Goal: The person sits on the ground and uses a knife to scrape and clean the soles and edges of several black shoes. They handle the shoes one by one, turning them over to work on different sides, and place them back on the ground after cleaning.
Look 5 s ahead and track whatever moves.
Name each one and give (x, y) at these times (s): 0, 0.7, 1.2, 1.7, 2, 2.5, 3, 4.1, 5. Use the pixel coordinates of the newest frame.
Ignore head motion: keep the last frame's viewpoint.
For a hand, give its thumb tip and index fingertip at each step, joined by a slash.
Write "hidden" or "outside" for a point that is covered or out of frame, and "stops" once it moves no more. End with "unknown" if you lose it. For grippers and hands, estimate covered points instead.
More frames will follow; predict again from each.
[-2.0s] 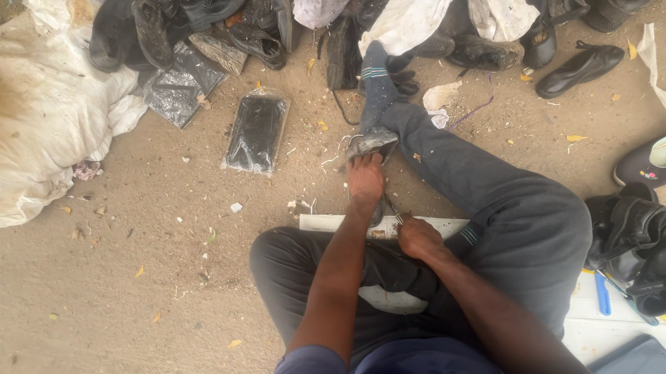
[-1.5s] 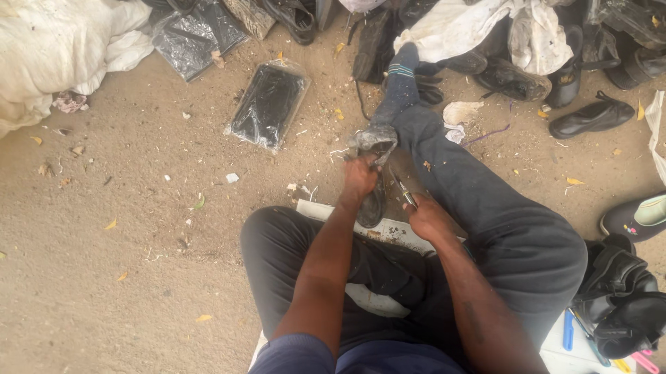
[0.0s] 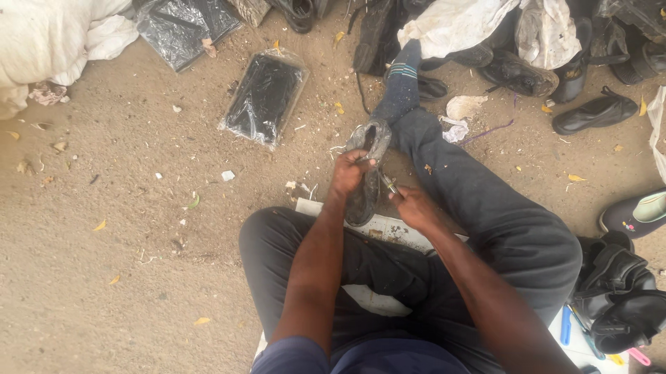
knife with yellow and white handle: (390, 186) (389, 212) (377, 226) (377, 246) (394, 244) (400, 228) (388, 226) hidden (396, 223)
dusty worn shoe: (365, 173) (367, 166) (369, 167) (373, 174) (382, 172) (397, 173) (392, 181) (381, 178) (379, 188)
left hand: (373, 161)/(374, 155) (370, 153)/(370, 145) (369, 150)/(367, 143) (390, 191)/(360, 185) (393, 202)/(383, 202) (402, 199)/(399, 207) (378, 215)/(376, 214) (364, 187)/(354, 193) (336, 175)/(328, 178)
right hand: (390, 195)/(393, 199) (392, 223)/(389, 232) (375, 232)/(373, 238) (375, 253)/(378, 258) (388, 251)/(386, 254) (392, 235)/(397, 243) (385, 226)/(387, 236) (378, 199)/(376, 193) (398, 242)/(395, 231)

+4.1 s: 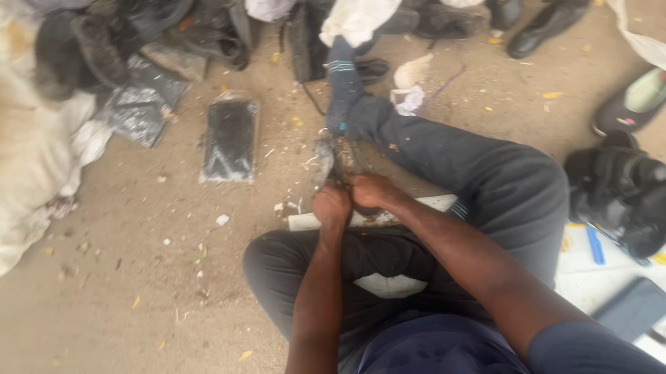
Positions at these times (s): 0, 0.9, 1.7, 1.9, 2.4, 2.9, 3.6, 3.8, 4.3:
knife with yellow and white handle: hidden (370, 207) (384, 155) (384, 170) (382, 210) (368, 219) (385, 188) (346, 169) (419, 165)
dusty worn shoe: (349, 169) (350, 180) (350, 180) (350, 180) (342, 172) (336, 176) (330, 182) (335, 176) (338, 176)
brown worn insole: hidden hidden hidden (333, 175) (333, 175) (333, 175) (323, 177) (335, 174) (411, 191)
left hand: (339, 183)/(333, 192) (302, 182)/(297, 187) (385, 259)/(380, 245) (326, 209)/(312, 203) (344, 199)/(336, 187) (336, 200)/(331, 191) (325, 200)/(324, 192) (341, 215)/(337, 202) (333, 198)/(336, 200)
right hand: (350, 190)/(350, 185) (376, 224)/(373, 215) (374, 182)/(378, 167) (449, 117)/(453, 113) (392, 218)/(391, 214) (380, 232)/(377, 219) (377, 211)/(385, 214) (345, 186)/(361, 183) (400, 201)/(412, 188)

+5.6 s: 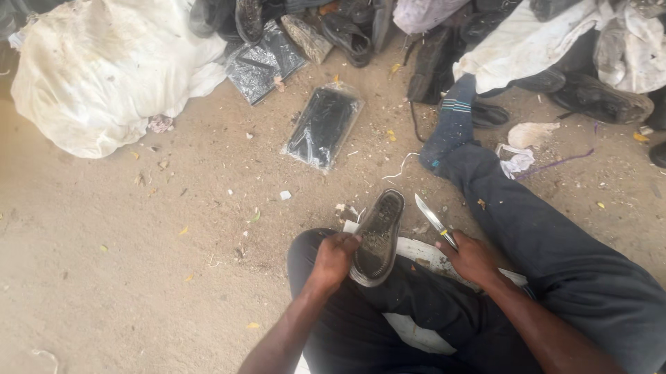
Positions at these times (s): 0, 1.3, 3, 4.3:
knife with yellow and white handle: (439, 226) (451, 209) hidden outside
black slab in clear plastic wrap: (323, 127) (371, 178) hidden hidden
flat black plastic packet: (262, 62) (262, 62) (215, 51) hidden
left hand: (355, 235)/(360, 244) (339, 198)/(342, 196) (254, 90)/(258, 97) (321, 177)/(319, 173)
right hand: (438, 243)/(454, 245) (431, 226)/(438, 231) unknown

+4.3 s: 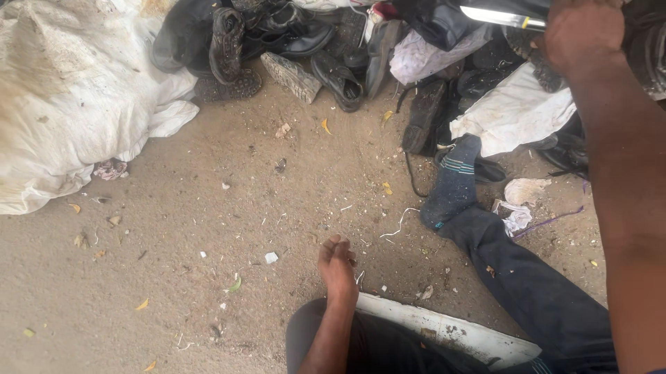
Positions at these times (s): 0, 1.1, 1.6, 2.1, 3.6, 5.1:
knife with yellow and white handle: (515, 20) (481, 342) (449, 338) (429, 293) (409, 280) (467, 365)
large black leather shoe: hidden (391, 249) (399, 262) (408, 259) (415, 261) (463, 285)
left hand: (345, 243)/(341, 236) (365, 248)/(362, 236) (402, 280)/(392, 271) (402, 286)/(401, 283) (404, 280)/(403, 275) (465, 294)/(468, 291)
right hand: (543, 32)/(571, 1) (470, 362)/(484, 372) (449, 359)/(459, 352) (442, 316)/(441, 298) (419, 295)/(416, 294) outside/(457, 369)

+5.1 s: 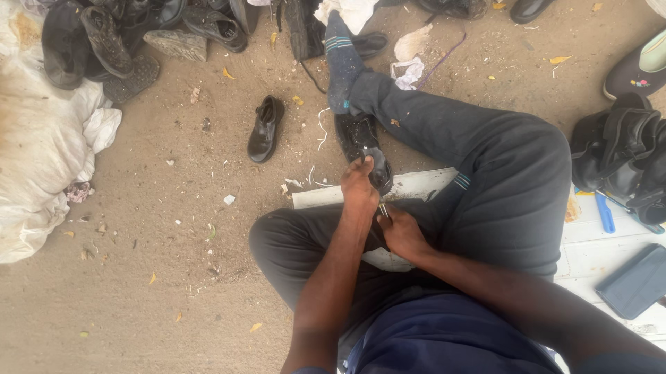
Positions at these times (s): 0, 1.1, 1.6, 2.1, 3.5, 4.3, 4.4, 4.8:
knife with yellow and white handle: (384, 210) (390, 213) (376, 175) (366, 186) (368, 171) (360, 204) (355, 193) (362, 210)
large black leather shoe: (364, 151) (362, 164) (319, 172) (319, 166) (330, 157) (336, 152) stops
left hand: (369, 158)/(371, 154) (368, 192)/(363, 190) (367, 162)/(363, 156) (346, 143)/(344, 144) (350, 140)/(349, 140) (333, 137)/(331, 134) (331, 136)/(328, 134) (340, 133)/(334, 132)
right hand: (381, 218)/(380, 217) (392, 227)/(392, 232) (377, 183)/(383, 188) (368, 199)/(372, 200) (371, 180)/(373, 171) (365, 216)/(371, 213) (356, 199)/(362, 203) (365, 219)/(368, 219)

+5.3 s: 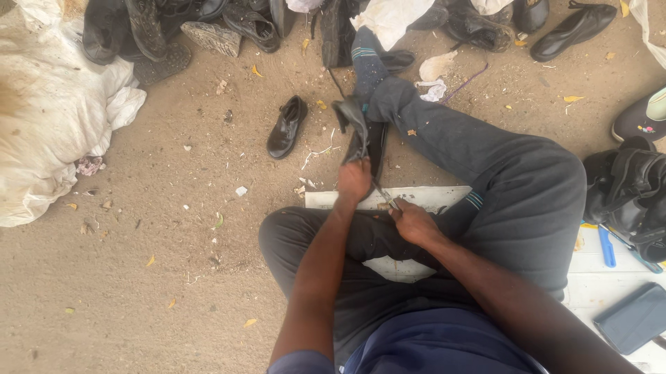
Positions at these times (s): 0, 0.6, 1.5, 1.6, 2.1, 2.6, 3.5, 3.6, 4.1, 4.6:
knife with yellow and white handle: (389, 199) (395, 212) (389, 206) (387, 197) (387, 159) (372, 160) (365, 155) (360, 155) (371, 191) (395, 175)
large black leather shoe: (363, 149) (372, 154) (357, 160) (354, 162) (355, 166) (356, 164) (356, 163) (354, 163) (344, 166) (335, 166)
left hand: (367, 161)/(364, 172) (375, 154)/(375, 168) (325, 166)/(329, 177) (317, 175)/(312, 180) (353, 139)/(343, 143) (351, 137)/(345, 135) (347, 136)/(342, 137) (345, 138)/(339, 139) (325, 140)/(320, 141) (322, 138)/(297, 135)
right hand: (390, 208)/(394, 208) (396, 222)/(401, 221) (388, 224)/(385, 223) (386, 210)/(386, 206) (392, 173)/(395, 155) (374, 163)/(374, 149) (367, 158)/(364, 147) (363, 160)/(360, 151) (380, 189)/(376, 192) (400, 184)/(399, 176)

